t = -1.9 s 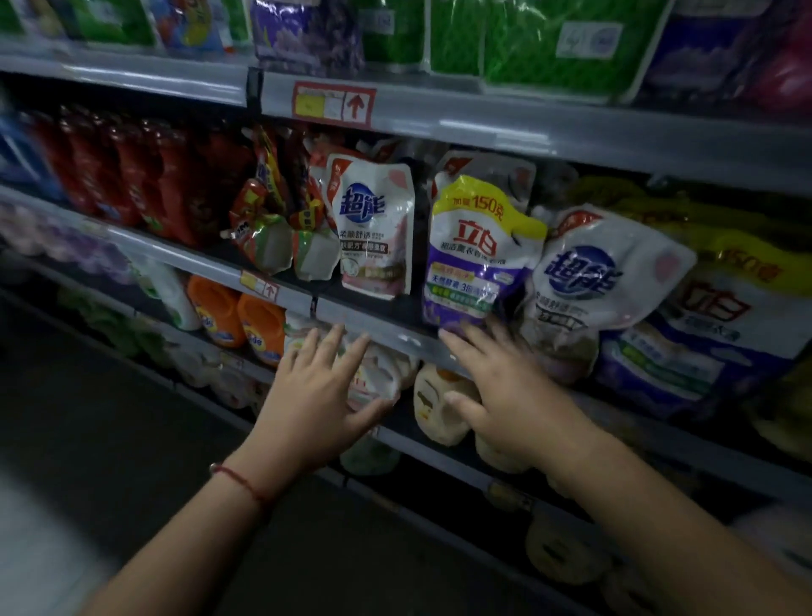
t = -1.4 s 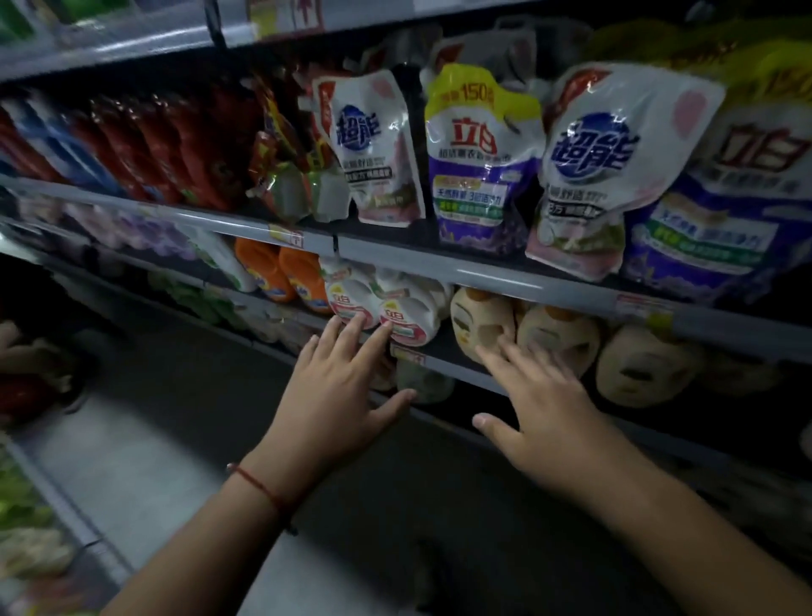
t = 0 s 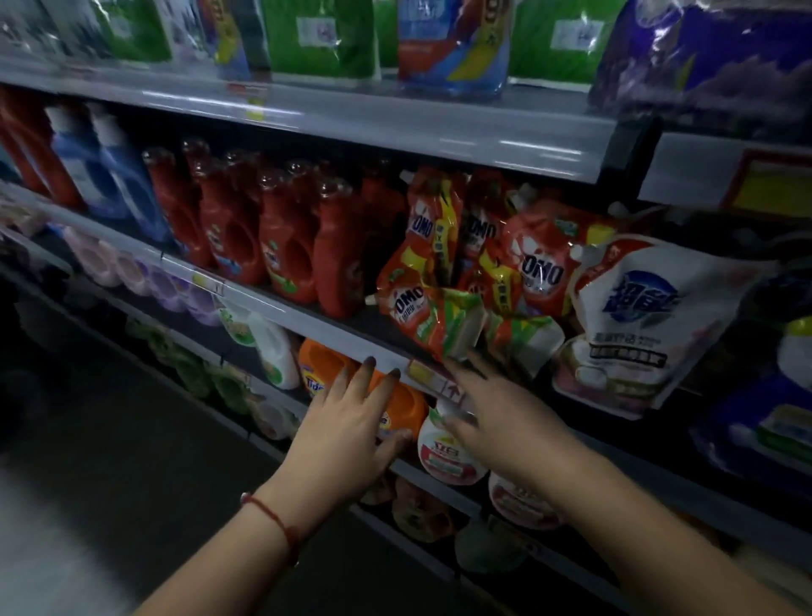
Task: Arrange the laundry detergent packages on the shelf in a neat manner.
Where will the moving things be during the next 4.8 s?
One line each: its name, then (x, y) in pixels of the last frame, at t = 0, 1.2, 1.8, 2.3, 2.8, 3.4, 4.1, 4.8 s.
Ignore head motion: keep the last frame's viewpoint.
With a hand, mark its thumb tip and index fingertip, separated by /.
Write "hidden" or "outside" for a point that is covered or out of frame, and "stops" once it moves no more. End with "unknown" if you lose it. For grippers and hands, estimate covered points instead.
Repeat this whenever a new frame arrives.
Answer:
red OMO detergent pouch: (429, 311) (406, 293) (354, 303) (401, 250) (392, 254) (386, 263) stops
red OMO detergent pouch: (518, 330) (518, 330) (518, 330) (518, 330) (518, 330) (518, 330) (480, 335) (423, 403)
left hand: (415, 426)/(395, 361) (389, 328)/(386, 335) (373, 318)/(387, 317) (388, 281)/(387, 261) (380, 301)/(361, 261) (438, 341)/(433, 294) (450, 366)/(441, 320) (419, 395)/(461, 418)
right hand: (436, 407)/(437, 349) (415, 288)/(427, 300) (388, 311)/(385, 302) (382, 300)/(405, 278) (375, 319)/(390, 286) (478, 344)/(501, 290) (503, 324)/(496, 312) (403, 428)/(410, 430)

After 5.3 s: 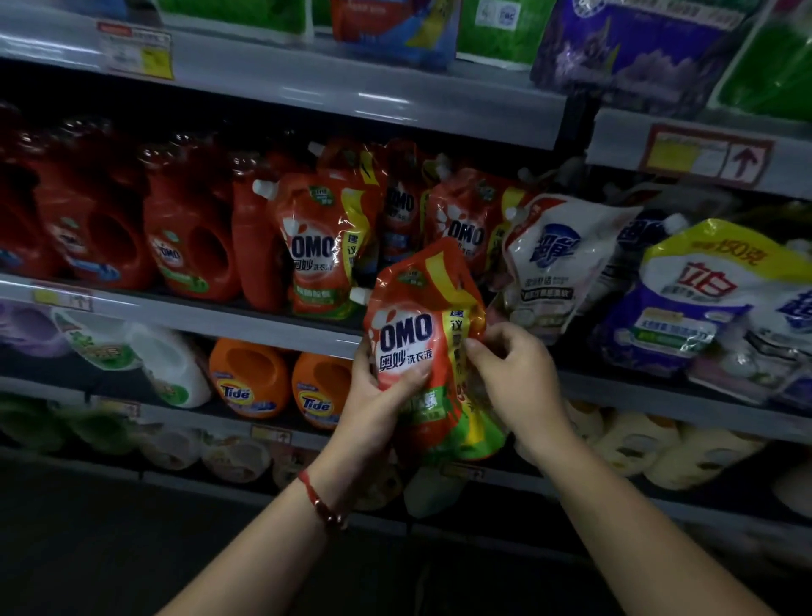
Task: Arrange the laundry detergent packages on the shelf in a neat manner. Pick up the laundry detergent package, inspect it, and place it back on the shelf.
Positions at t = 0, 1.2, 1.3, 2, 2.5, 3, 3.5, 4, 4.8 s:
red OMO detergent pouch: (428, 356) (445, 263) (449, 267) (463, 251) (463, 251) (463, 251) hidden hidden hidden
left hand: (436, 369)/(396, 334) (438, 329)/(443, 268) (434, 332)/(441, 274) (487, 186)/(442, 93) outside unknown
right hand: (463, 338)/(471, 349) (490, 267)/(481, 260) (488, 268)/(474, 270) (601, 222)/(603, 143) outside unknown

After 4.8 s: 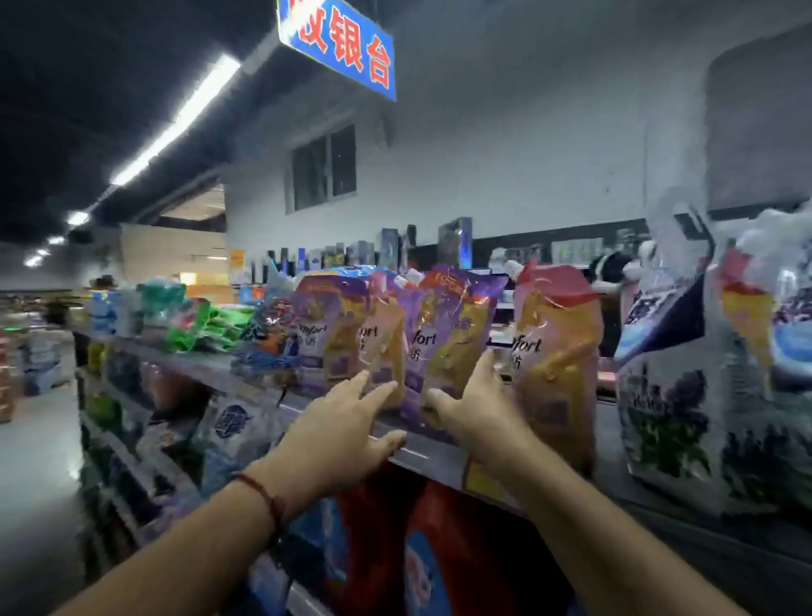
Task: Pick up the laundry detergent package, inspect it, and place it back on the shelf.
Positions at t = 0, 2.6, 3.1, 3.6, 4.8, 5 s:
purple Comfort softener pouch: (447, 343) outside outside outside (270, 379) (270, 364)
left hand: (409, 428)/(397, 372) outside unknown
right hand: (431, 384)/(490, 349) outside outside outside (395, 344)/(395, 353) (406, 343)/(412, 359)

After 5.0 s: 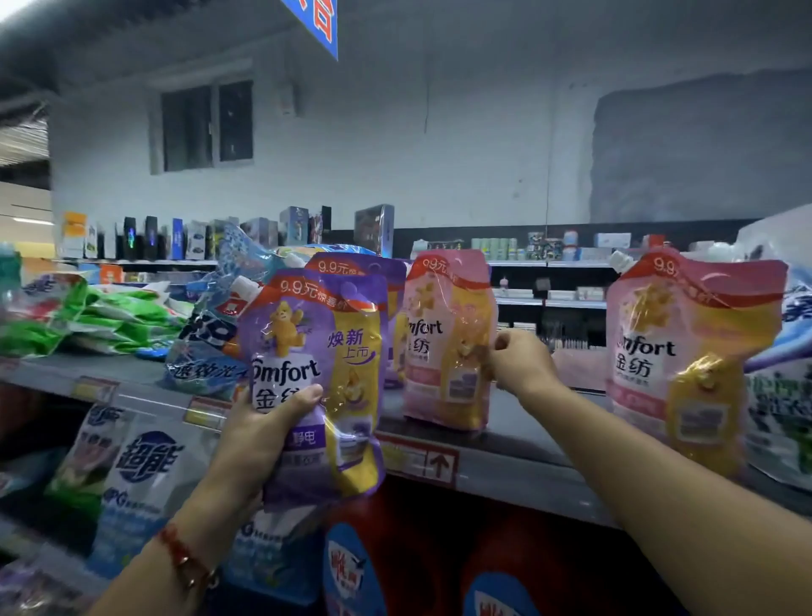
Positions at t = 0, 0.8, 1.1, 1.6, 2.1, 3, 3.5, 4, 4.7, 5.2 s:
purple Comfort softener pouch: (315, 384) (410, 323) (428, 337) (424, 339) (426, 348) (432, 341) stops
pink Comfort softener pouch: (448, 339) (576, 363) (576, 363) (576, 363) (576, 363) (576, 363) (576, 363) (561, 351) (565, 346) (569, 344)
pink Comfort softener pouch: (685, 362) (685, 362) (685, 362) (685, 362) (685, 362) (685, 362) (685, 362) (692, 367) (701, 366) (699, 371)
left hand: (320, 391)/(310, 379) (412, 334)/(411, 329) (446, 350)/(426, 329) (416, 309)/(413, 263) (466, 254)/(461, 251) (460, 271)/(467, 240) (604, 275)/(609, 227) (581, 255)/(563, 262) (584, 254)/(570, 261) (576, 281)/(566, 241)
right hand: (473, 346)/(483, 366) (467, 276)/(497, 210) (417, 263)/(436, 267) (423, 257)/(437, 258) (474, 409)/(482, 388) (483, 390)/(494, 391) (651, 284)/(673, 225) (653, 262)/(655, 265) (678, 263)/(668, 269) (673, 264)/(684, 269)

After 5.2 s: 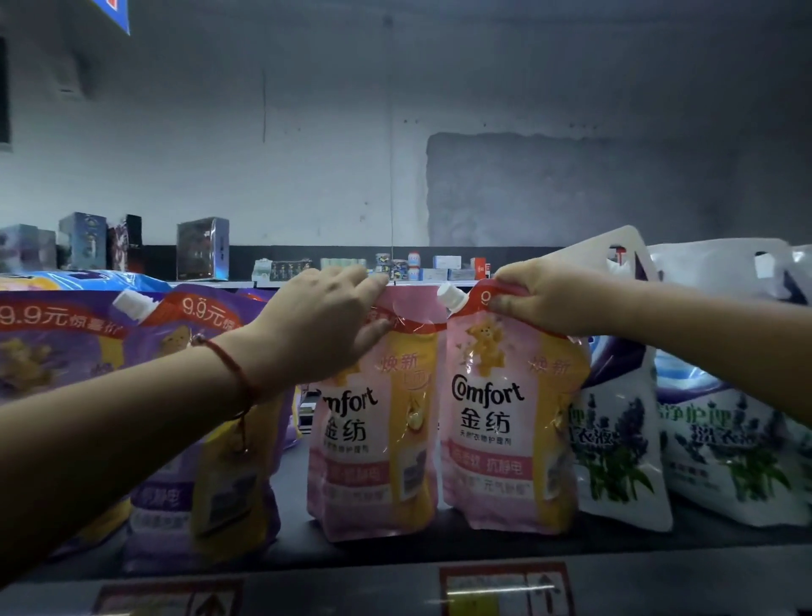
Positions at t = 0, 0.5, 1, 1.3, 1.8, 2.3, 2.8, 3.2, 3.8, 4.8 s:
white lavender enzyme detergent pouch: (723, 387) (723, 387) (723, 387) (723, 387) (723, 387) (723, 387) (723, 387) (723, 387) (723, 387) (759, 374)
left hand: (389, 321)/(379, 274) (437, 356)/(426, 270) (642, 466)/(573, 404) outside/(797, 435) outside outside outside outside outside (802, 454)/(719, 368)
right hand: (480, 301)/(490, 304) (481, 354)/(477, 275) (699, 477)/(654, 378) outside outside outside outside outside outside (799, 383)/(736, 302)

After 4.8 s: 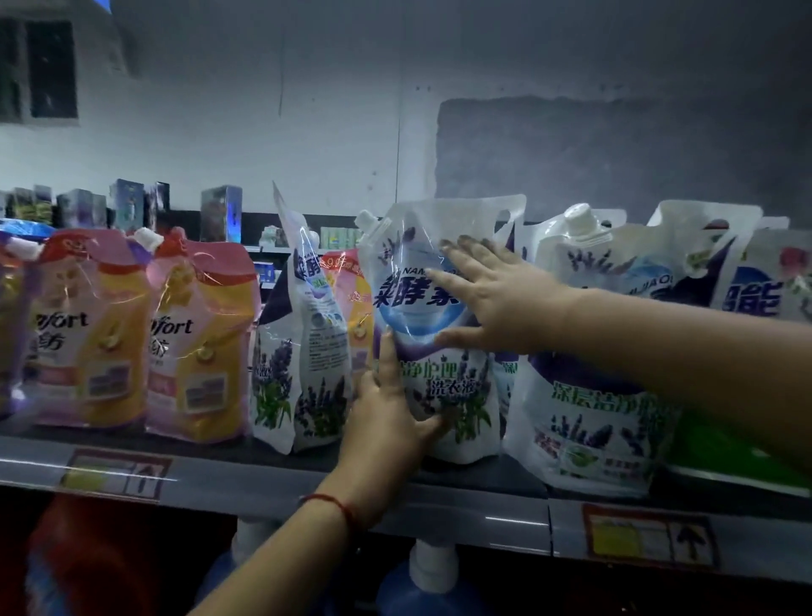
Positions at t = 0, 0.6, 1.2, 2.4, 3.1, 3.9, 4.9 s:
white lavender enzyme detergent pouch: (302, 337) (302, 337) (309, 329) (332, 329) (322, 322) (314, 308) (314, 308)
white and green floral detergent pouch: (755, 330) (755, 330) (755, 330) (755, 330) (755, 330) (755, 330) (762, 356)
left hand: (456, 408)/(386, 319) (399, 411)/(377, 342) (335, 392)/(281, 325) (338, 392)/(267, 301) (331, 402)/(294, 310) (363, 388)/(355, 330) (749, 463)/(717, 376)
right hand: (430, 336)/(423, 259) (441, 340)/(430, 289) (262, 240)/(281, 235) (265, 235)/(287, 216) (295, 204)/(314, 224) (410, 381)/(402, 304) (811, 376)/(804, 396)

